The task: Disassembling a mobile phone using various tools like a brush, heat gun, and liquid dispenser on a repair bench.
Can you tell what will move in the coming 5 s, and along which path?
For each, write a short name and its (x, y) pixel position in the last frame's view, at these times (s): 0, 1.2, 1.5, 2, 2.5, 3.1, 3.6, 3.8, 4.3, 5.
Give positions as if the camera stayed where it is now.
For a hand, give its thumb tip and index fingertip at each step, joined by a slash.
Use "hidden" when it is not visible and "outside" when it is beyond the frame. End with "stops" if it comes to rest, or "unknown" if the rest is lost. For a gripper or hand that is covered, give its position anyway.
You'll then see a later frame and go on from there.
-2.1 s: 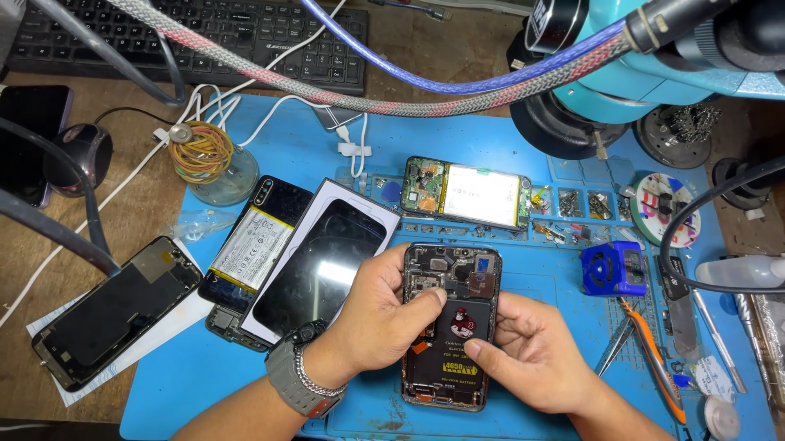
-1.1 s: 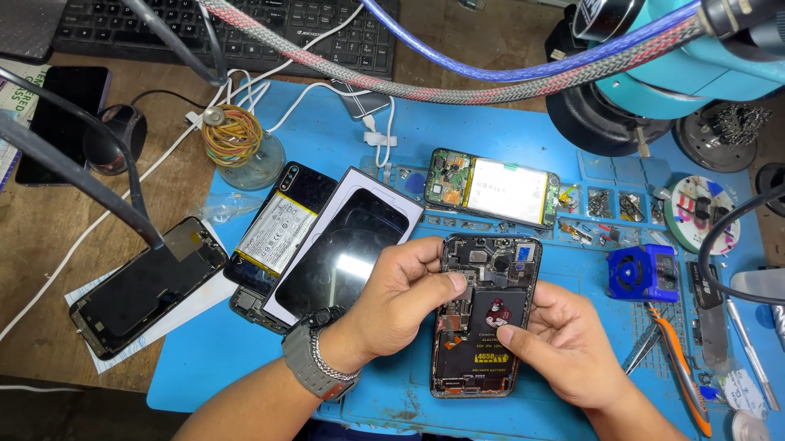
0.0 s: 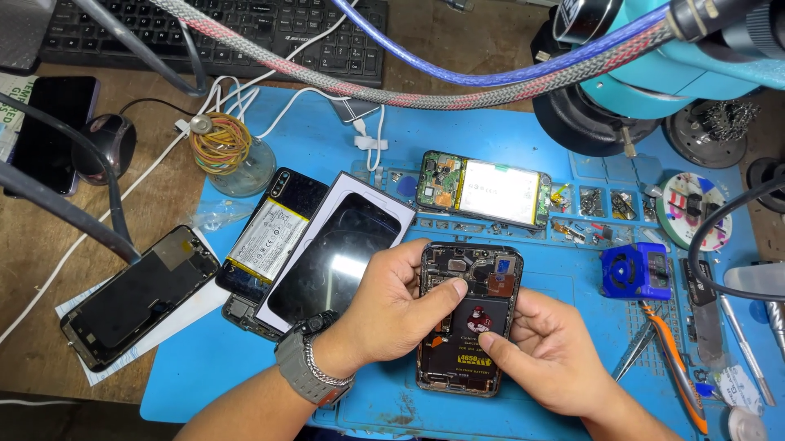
open phone chassis with black battery: (467, 318) (470, 318) (466, 316) (464, 317) (465, 316) (489, 305) (500, 308) (503, 307) stops
left hand: (461, 282)/(468, 272) (461, 286)/(461, 285) (460, 291)/(456, 291) (456, 286)/(452, 289) (461, 278)/(457, 281) (457, 285)/(447, 293) (457, 301)/(475, 282) (460, 300)/(474, 283) (456, 294)/(474, 281) (466, 306)/(475, 282)
right hand: (482, 336)/(467, 302) (484, 335)/(470, 300) (482, 337)/(471, 305) (479, 336)/(466, 304) (480, 333)/(469, 293) (502, 326)/(497, 290) (521, 322)/(509, 287) (520, 323)/(512, 288) (522, 323)/(516, 288) (520, 327)/(514, 294)

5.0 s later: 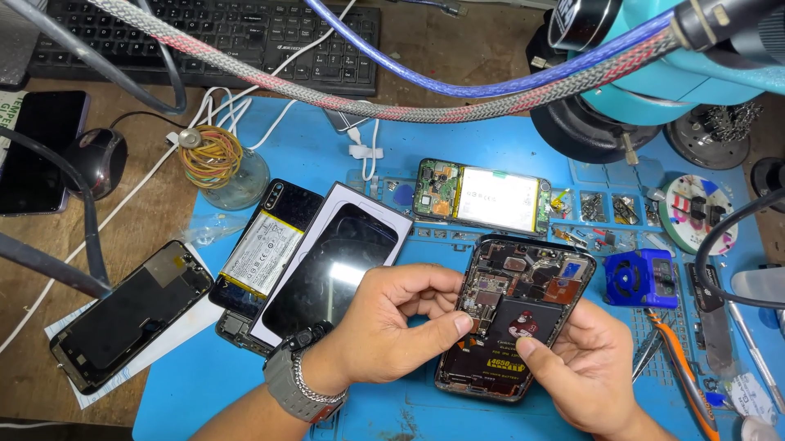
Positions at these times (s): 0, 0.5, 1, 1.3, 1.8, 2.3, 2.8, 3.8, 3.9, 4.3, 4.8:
open phone chassis with black battery: (510, 317) (500, 317) (509, 316) (512, 317) (509, 317) (505, 310) (509, 310) (504, 317) (505, 317) (505, 319) (495, 329)
left hand: (467, 321)/(476, 295) (461, 304)/(459, 301) (471, 335)/(483, 283) (477, 338)/(484, 289) (469, 323)/(483, 283) (469, 310)/(478, 280) (472, 315)/(479, 283) (471, 322)/(477, 291) (472, 324)/(479, 291) (473, 316)/(485, 302) (468, 307)/(473, 318)
right hand: (524, 339)/(517, 305) (516, 335)/(508, 302) (532, 332)/(519, 294) (531, 336)/(521, 299) (529, 335)/(519, 296) (525, 331)/(514, 294) (523, 332)/(513, 301) (521, 344)/(510, 308) (520, 341)/(511, 306) (522, 339)/(510, 306) (558, 347)/(526, 342)

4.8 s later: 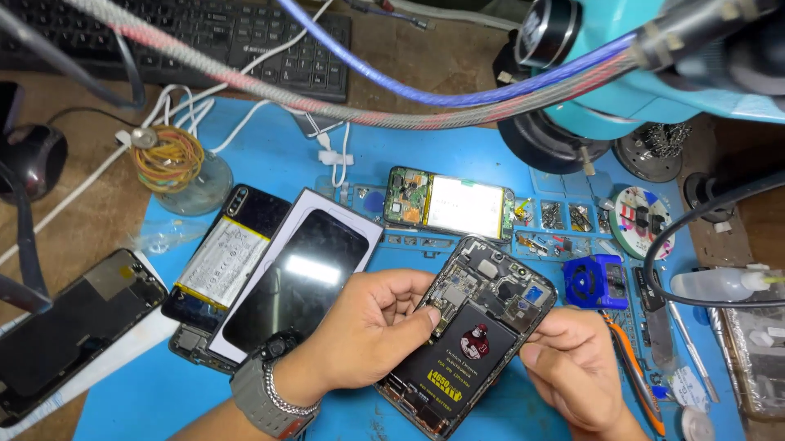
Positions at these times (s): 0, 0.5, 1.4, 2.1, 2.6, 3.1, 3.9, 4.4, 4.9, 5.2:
open phone chassis with black battery: (466, 333) (459, 326) (467, 324) (474, 312) (486, 319) (485, 320) (477, 326) (473, 327) stops
left hand: (440, 312)/(445, 323) (431, 310)/(443, 318) (441, 324)/(456, 309) (440, 317)/(453, 289) (441, 323)/(448, 304) (439, 322)/(450, 306) (434, 323)/(451, 305) (435, 315)/(441, 311) (430, 308)/(423, 325) (430, 322)/(432, 314)
right hand: (526, 348)/(495, 345) (503, 350)/(488, 344) (518, 335)/(495, 313) (483, 335)/(473, 310) (482, 346)/(479, 323) (475, 347)/(476, 333) (488, 343)/(477, 323) (481, 348)/(471, 328) (470, 352)/(464, 329) (469, 348)/(463, 327)

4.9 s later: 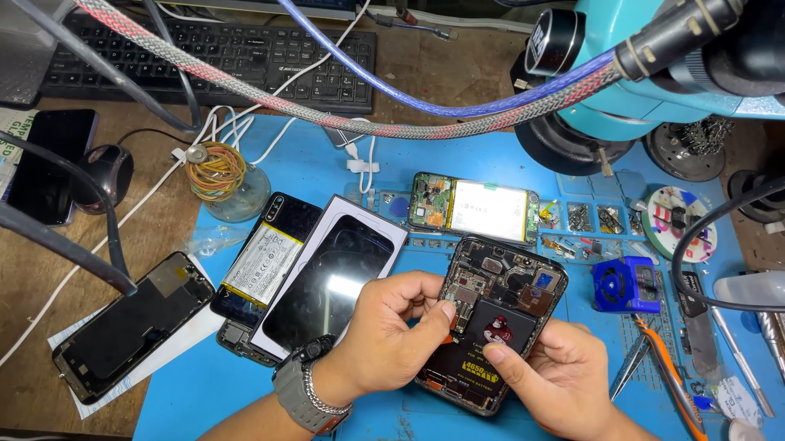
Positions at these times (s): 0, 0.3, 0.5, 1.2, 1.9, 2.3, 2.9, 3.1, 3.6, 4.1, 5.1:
open phone chassis with black battery: (488, 323) (492, 320) (494, 320) (492, 325) (490, 326) (495, 350) (496, 329) (522, 321) (520, 330) (508, 322) (503, 325)
left hand: (451, 306)/(445, 322) (451, 318)/(453, 310) (463, 330)/(466, 301) (458, 323)/(462, 310) (457, 317)/(465, 297) (466, 328)/(468, 320) (467, 312)/(475, 300) (476, 337)/(472, 328) (472, 342)/(458, 345) (474, 329)/(458, 338) (466, 317)/(457, 335)
right hand: (492, 349)/(486, 327) (491, 346)/(486, 326) (493, 346)/(490, 328) (486, 351)/(488, 337) (496, 350)/(490, 330) (491, 344)/(488, 325) (477, 346)/(473, 317) (492, 337)/(489, 322) (486, 343)/(487, 331) (513, 324)/(494, 309) (519, 317)/(497, 301)

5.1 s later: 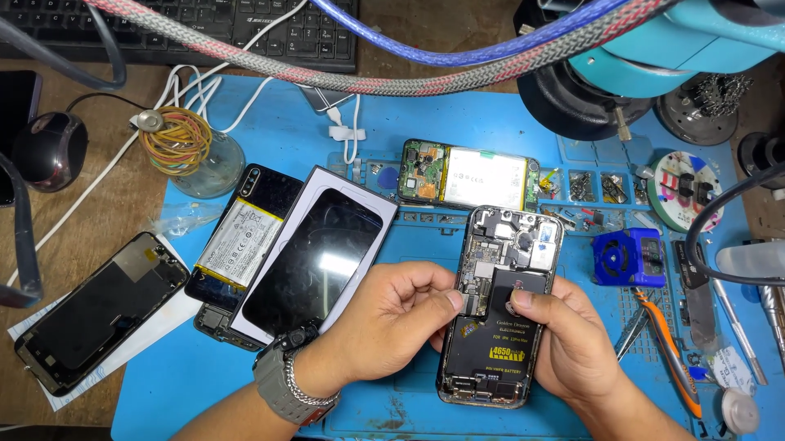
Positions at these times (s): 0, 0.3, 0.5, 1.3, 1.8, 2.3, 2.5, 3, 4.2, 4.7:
open phone chassis with black battery: (499, 306) (507, 298) (513, 295) (505, 304) (505, 303) (516, 337) (516, 338) (525, 340) (541, 301) (510, 283)
left hand: (460, 300)/(450, 319) (476, 328)/(476, 302) (474, 324)/(472, 304) (463, 310)/(464, 318) (466, 316)/(467, 316) (452, 347)/(469, 360) (453, 341)/(467, 363) (450, 350)/(462, 362) (471, 317)/(472, 298) (462, 305)/(464, 303)
right hand: (517, 297)/(493, 279) (506, 313)/(492, 294) (505, 315)/(488, 298) (511, 314)/(491, 292) (514, 314)/(490, 292) (548, 400)/(515, 372) (554, 406)/(514, 374) (548, 419)/(520, 388) (521, 322)/(519, 308) (509, 305)/(506, 277)

